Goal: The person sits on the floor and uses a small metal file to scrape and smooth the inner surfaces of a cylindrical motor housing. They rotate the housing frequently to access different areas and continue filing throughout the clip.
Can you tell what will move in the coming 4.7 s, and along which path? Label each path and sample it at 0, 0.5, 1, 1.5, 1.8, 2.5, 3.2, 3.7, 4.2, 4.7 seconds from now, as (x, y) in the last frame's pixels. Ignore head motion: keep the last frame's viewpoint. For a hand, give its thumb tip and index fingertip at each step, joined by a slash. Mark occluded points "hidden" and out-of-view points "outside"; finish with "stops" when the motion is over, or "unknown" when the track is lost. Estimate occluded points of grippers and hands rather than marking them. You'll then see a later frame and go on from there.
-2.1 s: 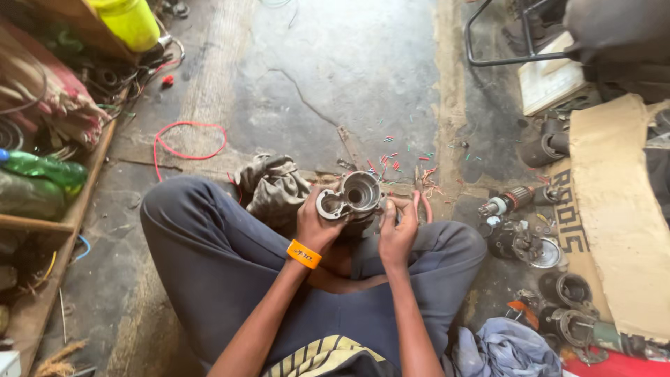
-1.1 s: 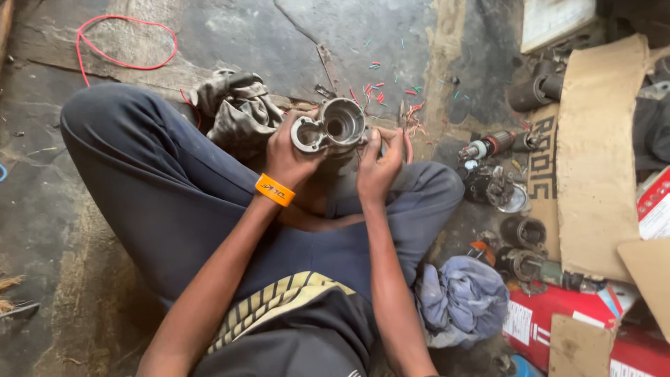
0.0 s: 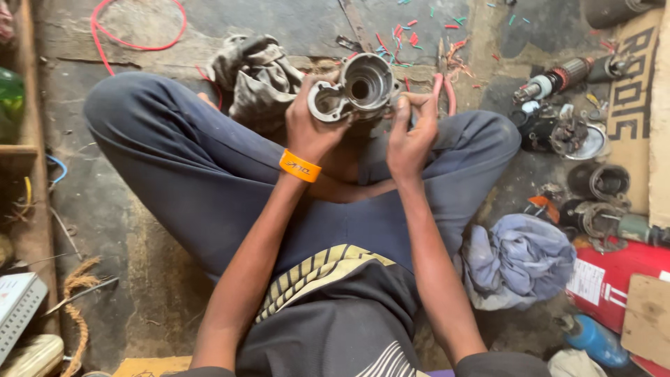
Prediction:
small flat grey file: (399, 101) (396, 95) (393, 100) (392, 100) (426, 104) (397, 86) (390, 74) (392, 72) (392, 82) (392, 83)
left hand: (355, 111)/(329, 83) (352, 111)/(327, 80) (351, 111)/(326, 81) (350, 110)/(326, 82) (349, 111)/(325, 81) (355, 124)/(345, 56) stops
right hand: (404, 97)/(404, 95) (402, 93)/(399, 96) (401, 96)/(398, 100) (398, 101)/(396, 105) (423, 103)/(421, 98) (404, 85)/(400, 71) (397, 71)/(394, 60) (398, 73)/(395, 64) (399, 78)/(395, 70) (399, 84)/(397, 75)

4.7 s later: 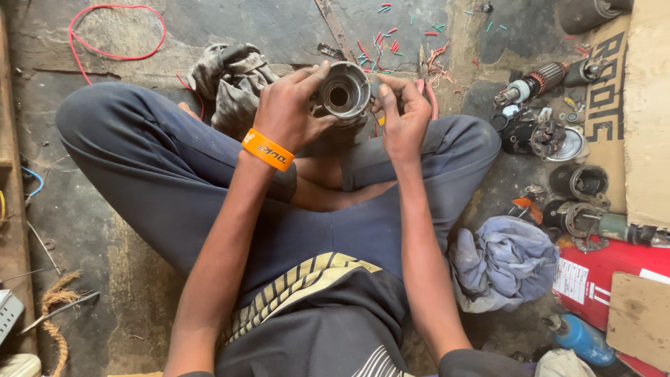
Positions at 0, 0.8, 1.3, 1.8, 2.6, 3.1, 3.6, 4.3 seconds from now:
grey metal motor housing: (335, 94) (337, 95) (341, 94) stops
small flat grey file: (376, 89) (376, 103) (380, 100) (378, 102) (380, 105) (380, 104) (380, 103) (386, 100)
left hand: (337, 116)/(328, 58) (338, 117)/(330, 60) (345, 114)/(332, 59) (347, 113)/(332, 62) (354, 113)/(332, 59) (355, 114)/(329, 62) (353, 115)/(324, 66) (350, 120)/(322, 65)
right hand: (383, 90)/(381, 81) (383, 98)/(379, 93) (387, 101)/(385, 93) (386, 101)/(384, 93) (388, 103)/(386, 95) (389, 102)/(387, 93) (386, 105)/(384, 96) (393, 98)/(392, 90)

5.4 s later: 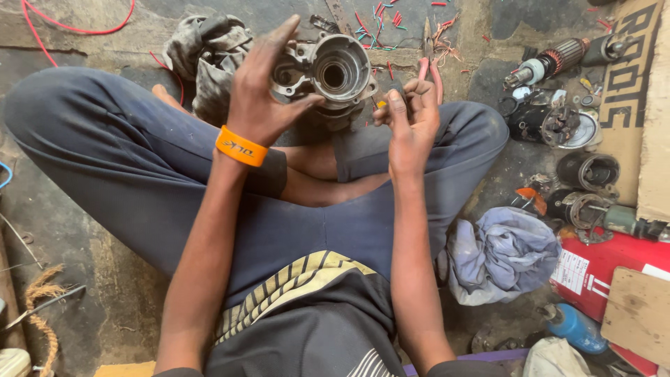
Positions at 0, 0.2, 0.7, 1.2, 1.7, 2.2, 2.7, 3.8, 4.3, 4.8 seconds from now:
grey metal motor housing: (326, 74) (330, 75) (339, 82) (341, 85) (340, 82) (343, 78) (349, 77) stops
small flat grey file: (396, 96) (396, 91) (392, 102) (391, 91) (389, 78) (391, 77) (383, 94) (403, 95) (385, 102) (362, 103)
left hand: (328, 96)/(295, 11) (315, 99)/(295, 22) (348, 116)/(312, 75) (350, 117)/(312, 76) (348, 114)/(304, 56) (353, 104)/(304, 46) stops
right hand: (395, 93)/(403, 90) (395, 91)/(400, 86) (393, 104)/(393, 87) (394, 92)/(402, 81) (393, 78)/(396, 64) (396, 82)/(399, 63) (389, 91)/(393, 78) (402, 97)/(401, 91) (386, 105)/(391, 85) (364, 103)/(369, 98)

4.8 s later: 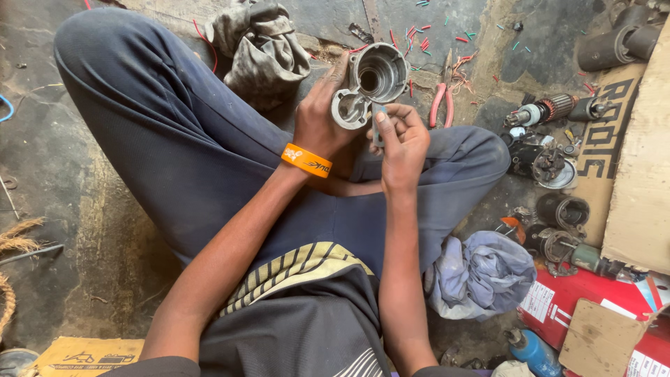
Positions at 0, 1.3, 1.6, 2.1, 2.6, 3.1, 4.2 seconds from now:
small flat grey file: (378, 113) (429, 112) (409, 101) (403, 105) (398, 111) (404, 112) (407, 108)
right hand: (381, 114)/(384, 110) (428, 109)/(434, 108) (412, 105)/(413, 96) (408, 105)/(410, 99) (401, 117)/(405, 109) (404, 112)/(404, 109) (404, 112)/(406, 104)

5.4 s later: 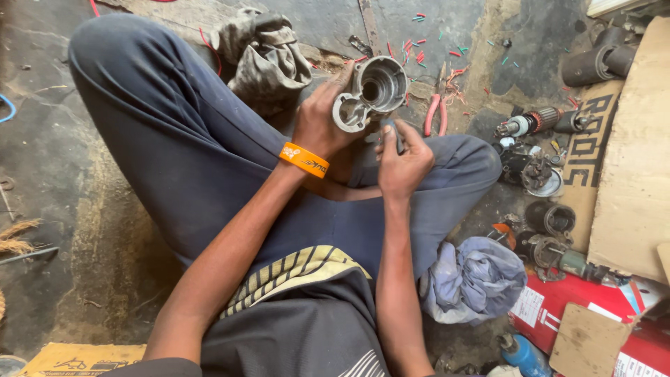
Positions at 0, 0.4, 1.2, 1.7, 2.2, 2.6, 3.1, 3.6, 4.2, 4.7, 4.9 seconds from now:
small flat grey file: (389, 128) (393, 126) (404, 122) (405, 119) (398, 123) (409, 126) (408, 128) (406, 126) (396, 124) (393, 131) (393, 129)
left hand: (371, 123)/(350, 57) (370, 121)/(349, 57) (371, 120)/(348, 58) (372, 122)/(347, 57) (370, 119)/(350, 57) (370, 123)/(351, 58) (352, 122)/(372, 56) (367, 113)/(355, 63) (375, 118)/(357, 67) (372, 121)/(354, 75) (371, 119)/(353, 73)
right hand: (388, 127)/(391, 119) (388, 126)/(393, 118) (401, 120)/(408, 113) (400, 119)/(407, 111) (397, 121)/(403, 114) (408, 124)/(410, 117) (411, 131)/(412, 123) (409, 129)/(411, 121) (400, 132)/(406, 122) (402, 135)/(406, 130) (401, 135)/(404, 133)

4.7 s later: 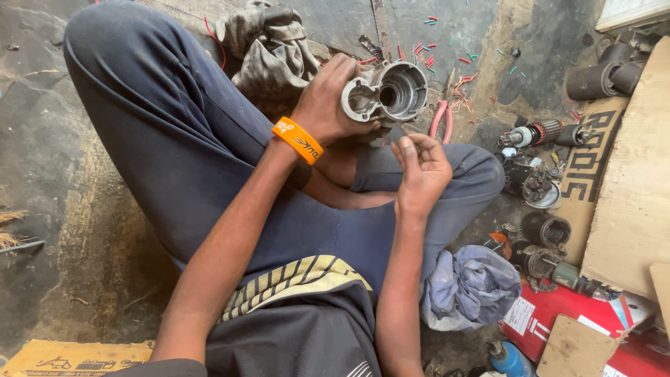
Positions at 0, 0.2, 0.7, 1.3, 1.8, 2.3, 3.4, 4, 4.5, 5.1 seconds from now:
small flat grey file: (397, 135) (396, 133) (385, 123) (388, 121) (388, 118) (389, 119) (410, 131) (409, 131) (411, 130) (434, 126)
left hand: (376, 124)/(361, 75) (376, 122)/(361, 73) (374, 116)/(363, 75) (376, 118)/(366, 75) (377, 120)/(363, 78) (378, 117)/(364, 77) (376, 123)/(357, 82) (370, 123)/(357, 77) (369, 124)/(356, 77) (386, 95)/(364, 66)
right hand: (405, 139)/(410, 134) (405, 139)/(407, 137) (397, 125)/(399, 128) (399, 128)/(400, 127) (399, 126)/(402, 125) (399, 130)/(402, 127) (421, 131)/(425, 130) (424, 128)/(425, 129) (427, 126)/(427, 125) (438, 137)/(441, 129)

